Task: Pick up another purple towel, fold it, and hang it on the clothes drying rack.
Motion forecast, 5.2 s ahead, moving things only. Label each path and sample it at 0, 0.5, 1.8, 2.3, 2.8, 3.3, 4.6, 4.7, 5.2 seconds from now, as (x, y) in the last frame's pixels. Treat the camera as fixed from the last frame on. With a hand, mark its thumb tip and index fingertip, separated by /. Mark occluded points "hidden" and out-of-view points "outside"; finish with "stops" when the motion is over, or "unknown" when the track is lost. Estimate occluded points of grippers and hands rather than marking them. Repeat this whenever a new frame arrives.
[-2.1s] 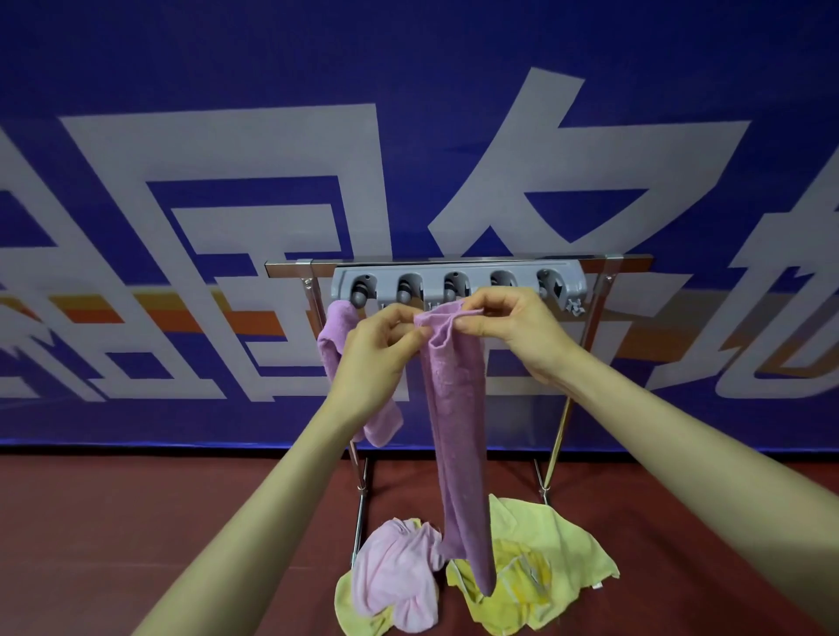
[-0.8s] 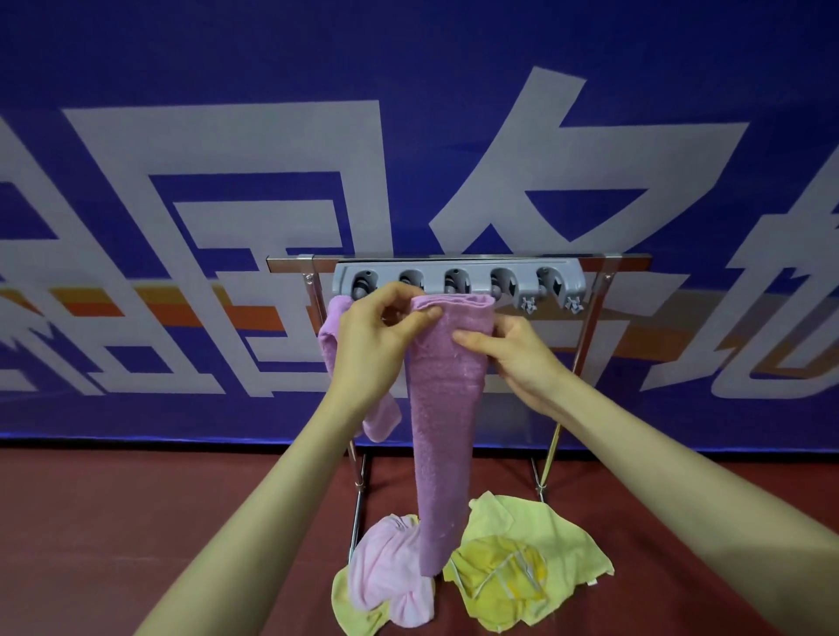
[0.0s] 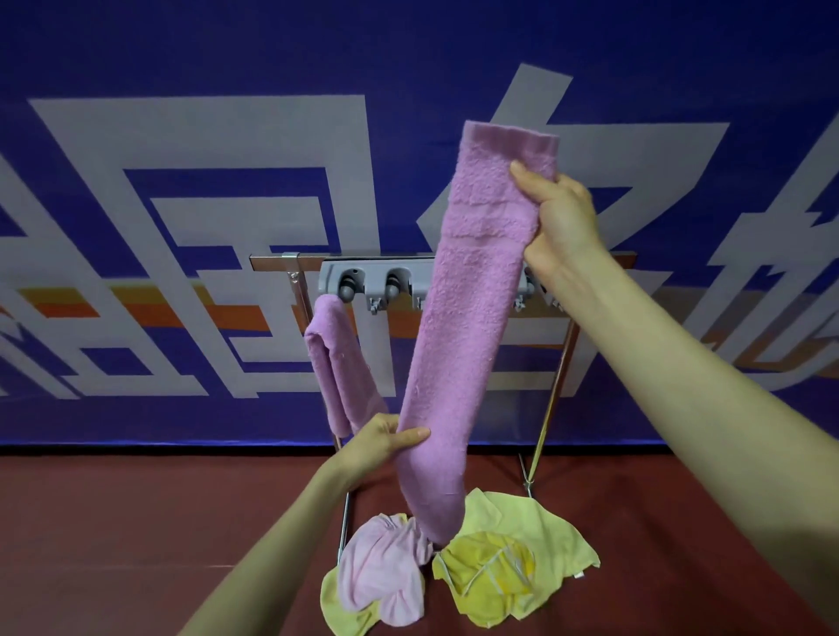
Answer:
purple towel: (461, 328) (400, 361) (390, 370) (399, 376) (393, 376) (376, 352) stops
left hand: (428, 433)/(430, 440) (393, 316)/(395, 339) (350, 322)/(365, 314) (359, 305)/(370, 311) (374, 331)/(373, 346) (356, 317)/(367, 310) (421, 413)/(435, 412) (420, 438)/(431, 436) (406, 517)/(408, 512)
right hand: (503, 174)/(505, 164) (501, 294)/(496, 260) (387, 304)/(386, 292) (398, 309)/(383, 303) (393, 321)/(380, 313) (406, 328)/(395, 325) (487, 409)/(474, 410) (477, 432)/(467, 433) (451, 503)/(445, 502)

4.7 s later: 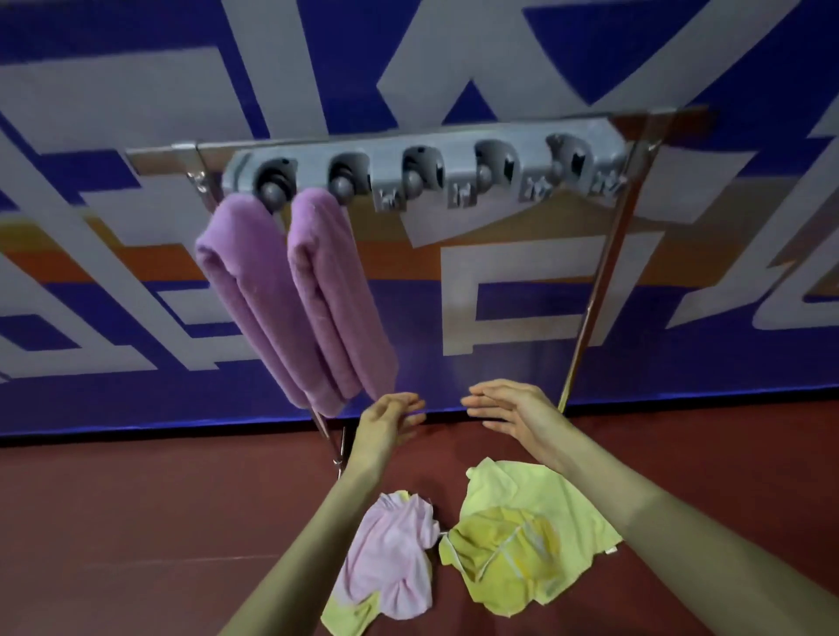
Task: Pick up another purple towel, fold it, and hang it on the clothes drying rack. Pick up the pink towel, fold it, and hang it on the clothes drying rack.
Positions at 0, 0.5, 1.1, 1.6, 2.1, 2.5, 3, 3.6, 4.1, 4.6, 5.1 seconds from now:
light pink towel: (391, 553) (391, 553) (384, 549) (409, 544) (430, 528) (428, 513) (408, 462) (360, 397) (323, 320) (409, 254) (355, 355)
left hand: (403, 403)/(419, 400) (403, 499)/(405, 493) (413, 543)/(412, 547) (433, 505)/(428, 504) (402, 535)/(400, 538) (385, 513)/(388, 514) (342, 444)/(355, 436) (311, 202)/(307, 199) (314, 102)/(323, 113) (209, 258)/(220, 278) (236, 87)/(280, 121)
right hand: (484, 390)/(469, 392) (456, 480)/(448, 479) (450, 522)/(446, 520) (436, 529)/(433, 530) (463, 493)/(464, 498) (462, 470)/(469, 480) (458, 390)/(467, 397) (420, 357)/(406, 306) (474, 221)/(427, 194) (472, 100)/(491, 105) (488, 228)/(485, 228)

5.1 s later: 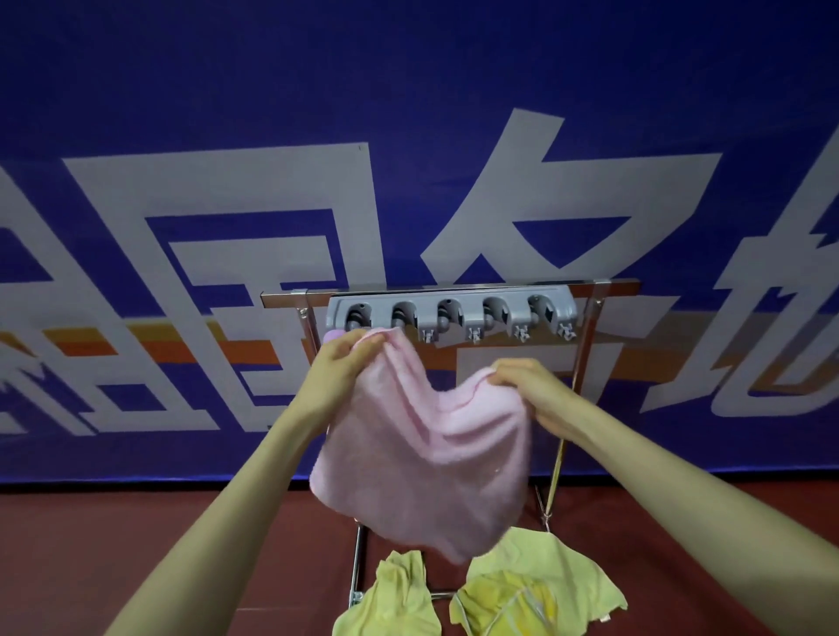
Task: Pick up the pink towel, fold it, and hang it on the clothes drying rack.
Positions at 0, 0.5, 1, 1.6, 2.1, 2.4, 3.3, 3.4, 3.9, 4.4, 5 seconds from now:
light pink towel: (422, 452) (390, 479) (395, 446) (435, 464) (426, 450) (428, 453) (438, 474) (448, 474) (455, 475) (415, 457) (444, 448)
left hand: (380, 334)/(395, 343) (435, 345)/(402, 368) (418, 349)/(391, 379) (373, 417)/(359, 425) (334, 426)/(323, 427) (328, 407)/(327, 417) (414, 376)/(421, 361) (423, 371)/(426, 358) (421, 384)/(428, 361) (378, 370)/(394, 353) (357, 366)/(371, 365)
right hand: (488, 384)/(487, 383) (448, 424)/(438, 419) (430, 408)/(439, 403) (504, 343)/(510, 337) (509, 349)/(510, 338) (503, 357)/(486, 341) (442, 371)/(444, 380) (432, 373)/(434, 381) (438, 374)/(441, 375) (478, 418)/(510, 422) (482, 404)/(453, 380)

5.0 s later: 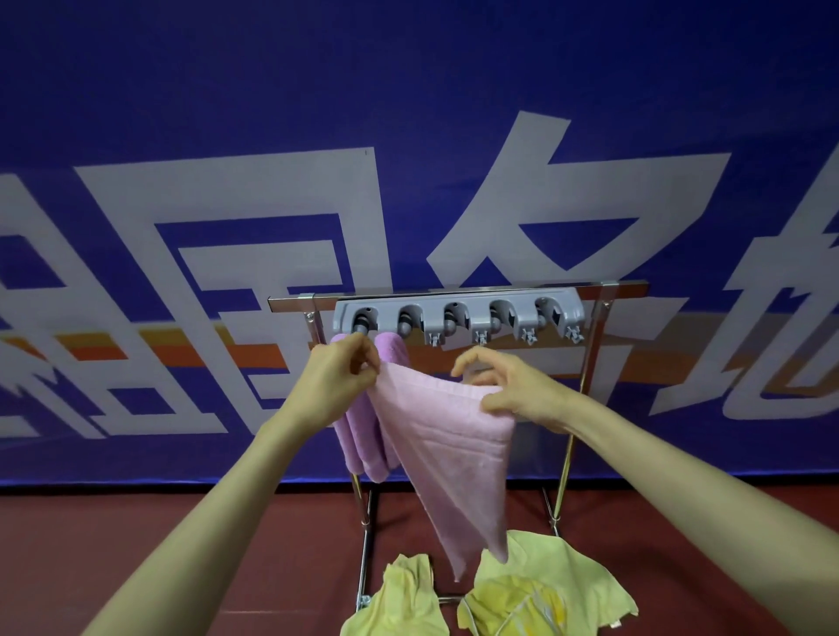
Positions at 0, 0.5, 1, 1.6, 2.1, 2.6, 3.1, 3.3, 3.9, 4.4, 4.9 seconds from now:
light pink towel: (452, 452) (441, 467) (419, 482) (474, 480) (444, 466) (453, 462) (452, 427) (457, 401) (475, 367) (440, 396) (434, 396)
left hand: (365, 371)/(378, 369) (391, 372)/(408, 371) (385, 372)/(402, 370) (423, 376)/(428, 365) (434, 371)/(432, 373) (432, 353)/(423, 359) (442, 369)/(437, 346) (470, 415)/(467, 410) (441, 465)/(436, 468) (450, 356)/(450, 360) (438, 337)/(438, 351)
right hand: (490, 408)/(460, 384) (495, 420)/(445, 418) (457, 412)/(459, 413) (450, 371)/(456, 372) (443, 361)/(457, 366) (450, 364)/(460, 341) (458, 310)/(456, 298) (452, 272)/(453, 264) (551, 175)/(553, 171) (515, 303)/(512, 278) (462, 361)/(452, 370)

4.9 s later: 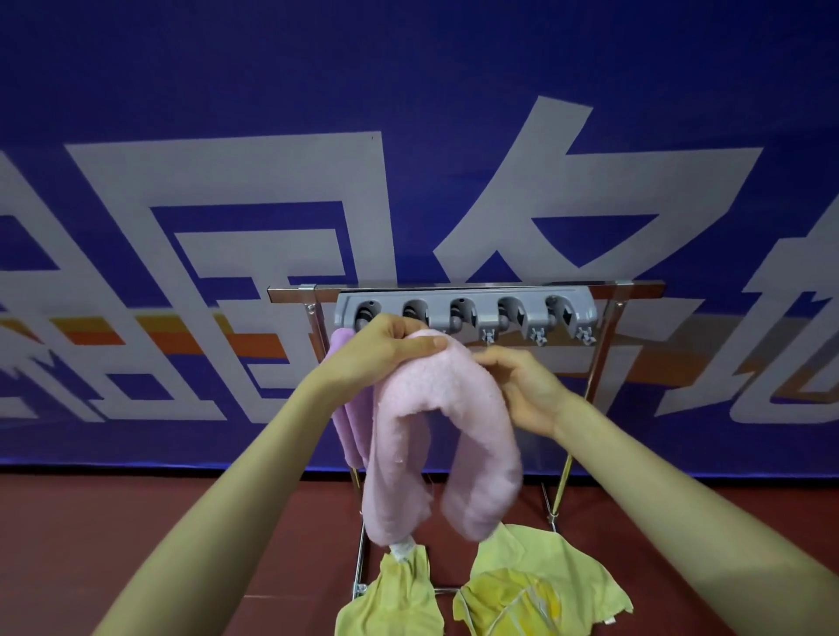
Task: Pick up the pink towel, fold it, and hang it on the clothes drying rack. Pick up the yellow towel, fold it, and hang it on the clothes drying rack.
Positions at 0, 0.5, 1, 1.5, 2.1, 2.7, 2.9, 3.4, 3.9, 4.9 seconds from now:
light pink towel: (439, 400) (463, 417) (458, 402) (455, 414) (433, 342) stops
yellow patterned towel: (509, 603) (509, 603) (509, 603) (509, 603) (509, 603) (509, 603) (509, 603) (509, 603) (509, 603) (470, 591)
left hand: (445, 339)/(444, 354) (433, 357)/(438, 383) (417, 325)/(431, 332) (431, 352)/(429, 352) (411, 360)/(427, 358) (393, 404)/(418, 406) (414, 436)/(437, 438) (438, 517)/(449, 518) (453, 563)/(457, 565) (447, 549)/(454, 551)
right hand: (470, 365)/(459, 375) (466, 349)/(460, 342) (453, 331)/(448, 324) (452, 336)/(455, 340) (464, 362)/(453, 362) (485, 388)/(470, 391) (495, 424)/(479, 425) (497, 505)/(489, 507) (498, 554)/(492, 552) (484, 583)/(484, 578)

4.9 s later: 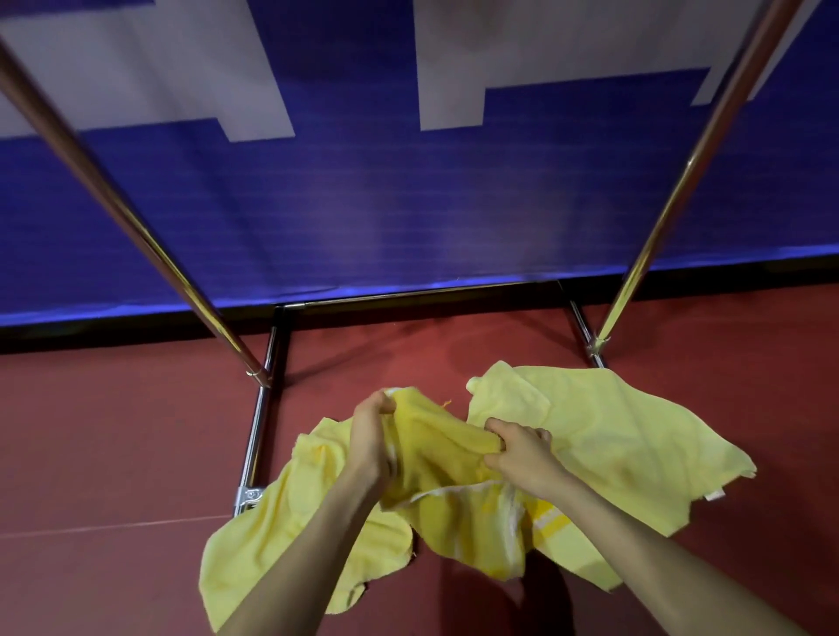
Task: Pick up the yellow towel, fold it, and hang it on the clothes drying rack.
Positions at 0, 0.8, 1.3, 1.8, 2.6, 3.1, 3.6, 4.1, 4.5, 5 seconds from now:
right hand: (487, 462)/(487, 454) outside unknown

